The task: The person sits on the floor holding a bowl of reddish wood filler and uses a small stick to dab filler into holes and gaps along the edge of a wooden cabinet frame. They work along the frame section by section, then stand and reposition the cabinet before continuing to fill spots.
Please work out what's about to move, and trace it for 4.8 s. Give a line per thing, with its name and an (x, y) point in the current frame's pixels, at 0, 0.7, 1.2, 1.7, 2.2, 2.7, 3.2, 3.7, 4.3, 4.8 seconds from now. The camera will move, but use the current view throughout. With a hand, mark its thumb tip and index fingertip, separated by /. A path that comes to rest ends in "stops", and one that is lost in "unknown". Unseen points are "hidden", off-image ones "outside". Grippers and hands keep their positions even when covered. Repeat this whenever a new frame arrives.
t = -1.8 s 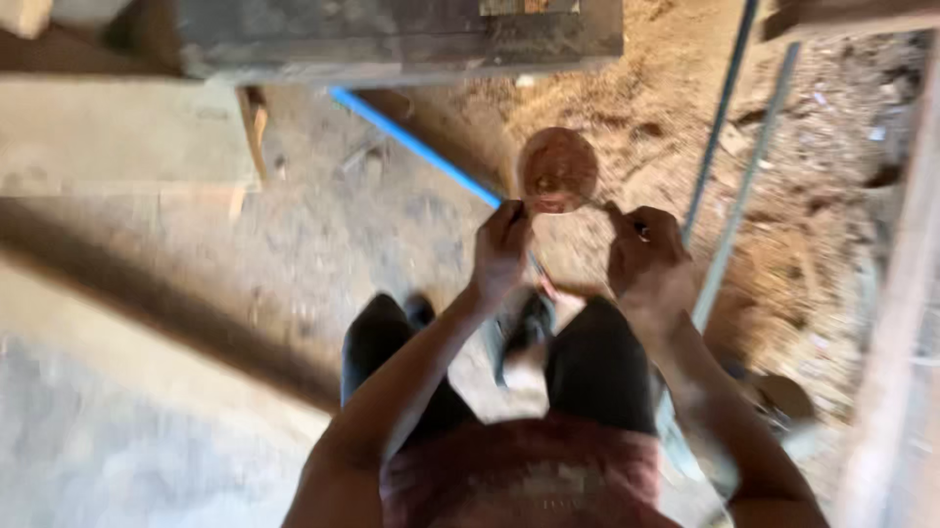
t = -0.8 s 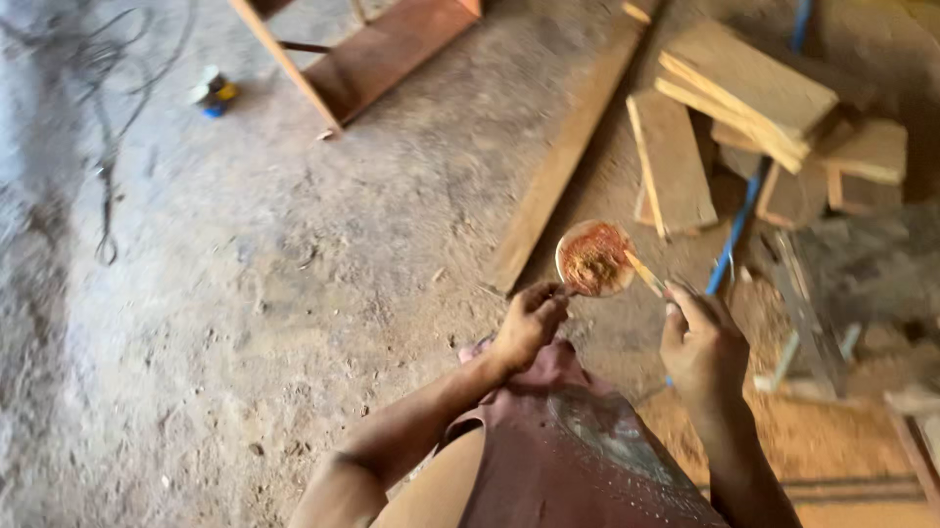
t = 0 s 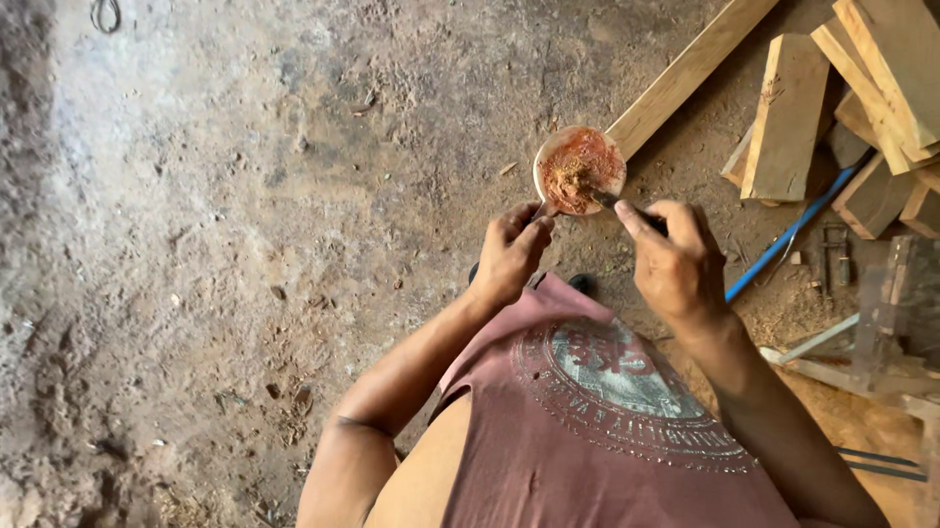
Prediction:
small handled bowl of reddish filler: (579, 170) (563, 186) (566, 188) (538, 150) (531, 139) (522, 136) (537, 141) (555, 161) (552, 164) (557, 174)
small applicator stick with dark handle: (614, 204) (609, 189) (584, 175) (568, 178) (560, 168) (539, 166) (571, 171) (564, 178) (576, 185) (582, 179)
left hand: (545, 222)/(554, 218) (531, 230)/(541, 227) (522, 224)/(532, 217) (513, 192)/(521, 189) (505, 186)/(513, 182) (498, 188)/(506, 183) (516, 193)/(523, 186) (518, 208)/(529, 203) stops
right hand: (646, 220)/(627, 204) (645, 194)/(620, 187) (612, 180)/(597, 185) (600, 191)/(583, 175) (591, 173)/(578, 170) (589, 165)/(573, 161) (591, 191)/(581, 174) (603, 176)/(586, 178) (614, 188)/(608, 182) (602, 194)/(589, 187)

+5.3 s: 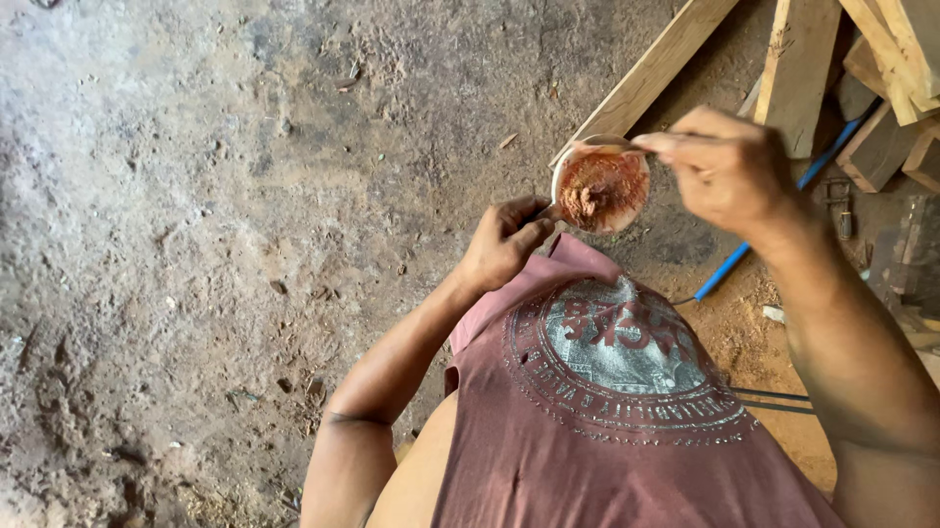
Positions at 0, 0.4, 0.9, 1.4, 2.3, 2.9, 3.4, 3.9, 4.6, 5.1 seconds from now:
small handled bowl of reddish filler: (601, 185) (575, 144) (577, 126) (565, 125) (434, 4) outside outside outside outside outside
small applicator stick with dark handle: (624, 144) (619, 162) (603, 166) (604, 146) outside outside outside outside outside outside
left hand: (546, 220)/(555, 212) (536, 200)/(544, 193) (560, 183)/(561, 180) (541, 185)/(546, 180) (422, 55)/(436, 61) outside outside outside outside outside
right hand: (667, 150)/(652, 156) (660, 176)/(649, 166) (637, 186)/(629, 164) (627, 162)/(604, 150) outside outside outside outside outside outside

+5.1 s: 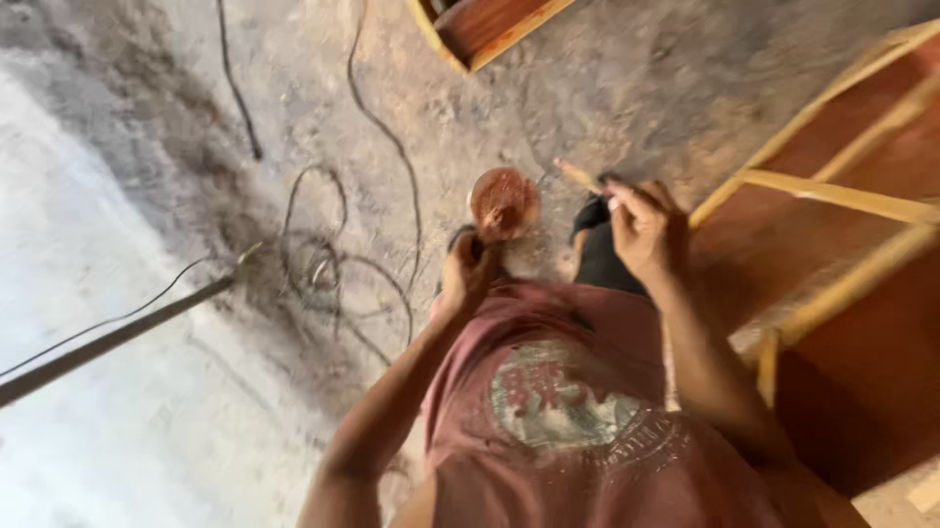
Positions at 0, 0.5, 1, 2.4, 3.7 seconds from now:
small handled bowl of reddish filler: (504, 204) (529, 188) (497, 200) (389, 63) (460, 36)
small applicator stick with dark handle: (587, 182) (552, 157) (552, 147) (461, 52) (516, 25)
left hand: (493, 239)/(484, 243) (530, 224)/(520, 217) (507, 233)/(502, 239) (407, 89)/(410, 103) (458, 73)/(450, 75)
right hand: (619, 201)/(611, 182) (572, 175)/(565, 153) (577, 162)/(574, 151) (466, 51)/(463, 34) (545, 29)/(532, 23)

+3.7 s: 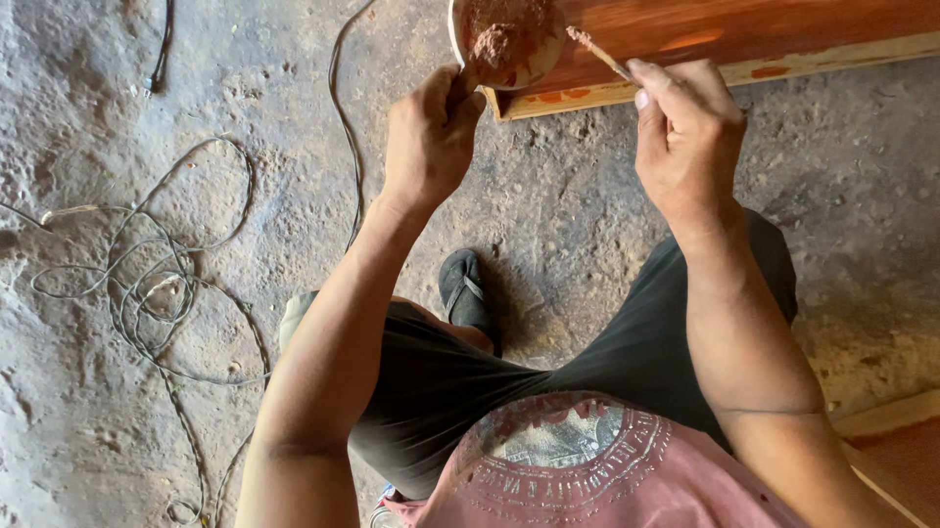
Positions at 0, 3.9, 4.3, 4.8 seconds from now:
small handled bowl of reddish filler: (507, 35) hidden hidden (483, 20)
small applicator stick with dark handle: (609, 60) outside (614, 53) (652, 63)
left hand: (476, 95)/(463, 93) outside (367, 12)/(356, 53) (451, 62)/(432, 73)
right hand: (655, 92)/(641, 69) outside (638, 81)/(632, 70) (672, 101)/(666, 87)

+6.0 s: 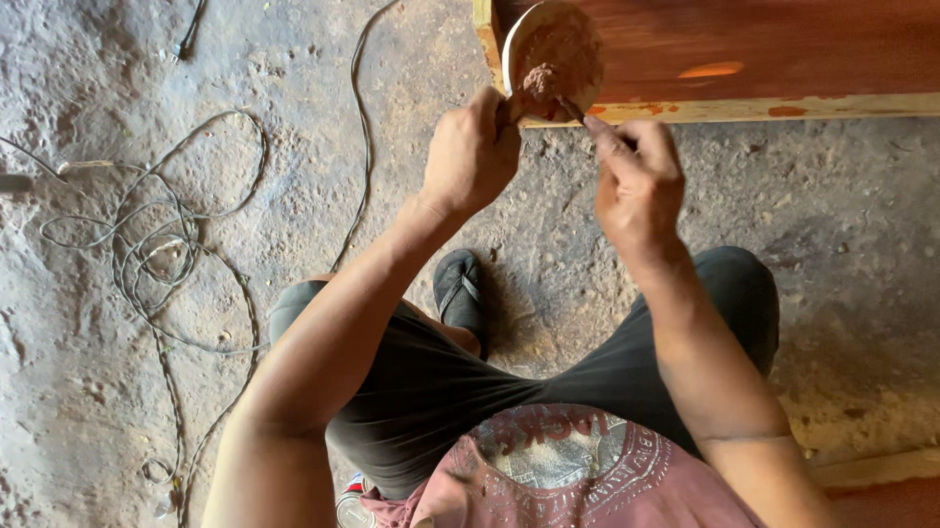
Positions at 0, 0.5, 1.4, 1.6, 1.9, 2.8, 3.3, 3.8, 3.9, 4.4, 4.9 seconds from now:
small handled bowl of reddish filler: (552, 62) (561, 73) (588, 71) (607, 65) (597, 63) (581, 71) (579, 51) (480, 47) (485, 58) (507, 71) (524, 66)
small applicator stick with dark handle: (576, 113) (592, 129) (631, 124) (644, 93) (644, 98) (605, 114) (609, 124) (547, 152) (539, 144) (530, 150) (538, 144)
left hand: (507, 115)/(495, 122) (517, 118)/(507, 125) (548, 113)/(541, 117) (555, 115)/(546, 114) (549, 116)/(542, 114) (538, 121)/(530, 126) (532, 105)/(526, 112) (433, 75)/(430, 63) (437, 88)/(431, 78) (452, 107)/(439, 98) (464, 97)/(452, 86)
right hand: (603, 149)/(588, 120) (612, 150)/(598, 120) (659, 144)/(643, 118) (669, 133)/(660, 107) (664, 135)/(653, 107) (643, 143)/(630, 123) (634, 143)/(624, 123) (547, 142)/(541, 147) (538, 137)/(532, 142) (523, 127)/(521, 120) (529, 135)/(524, 115)

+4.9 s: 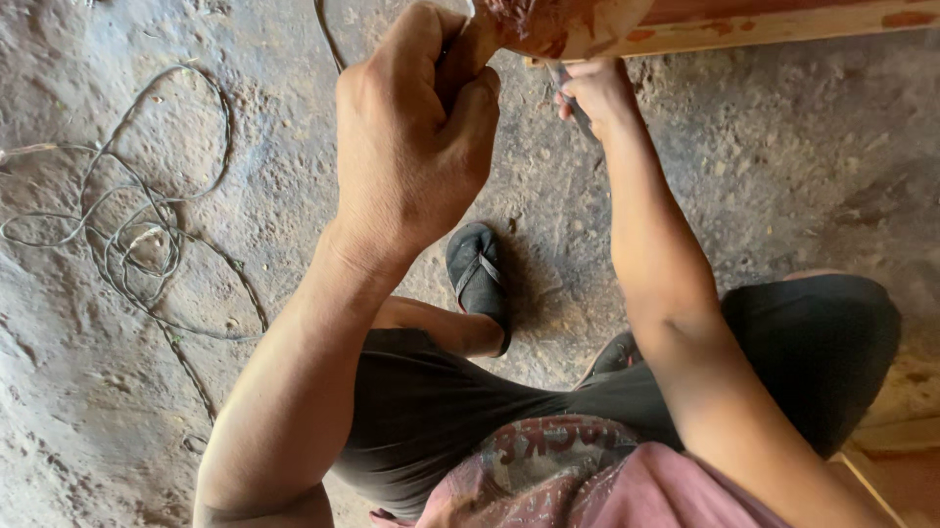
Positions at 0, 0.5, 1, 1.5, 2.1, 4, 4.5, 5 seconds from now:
small handled bowl of reddish filler: (566, 19) (570, 7) (560, 18) (561, 32) (569, 37) (591, 67) (599, 55) (596, 42)
small applicator stick with dark handle: (561, 81) (585, 74) hidden hidden (585, 95) hidden hidden hidden
left hand: (477, 73)/(458, 60) (481, 73)/(463, 66) (474, 85)/(454, 79) (476, 94)/(457, 87) (473, 106)/(456, 100) (490, 132)/(479, 116) (490, 122)/(484, 95) (478, 112)/(464, 94)
right hand: (550, 70)/(543, 42) (582, 57)/(569, 40) (570, 47)/(573, 30) outside/(564, 0) outside/(561, 10) outside (553, 50)/(563, 3) (529, 40)/(530, 22)

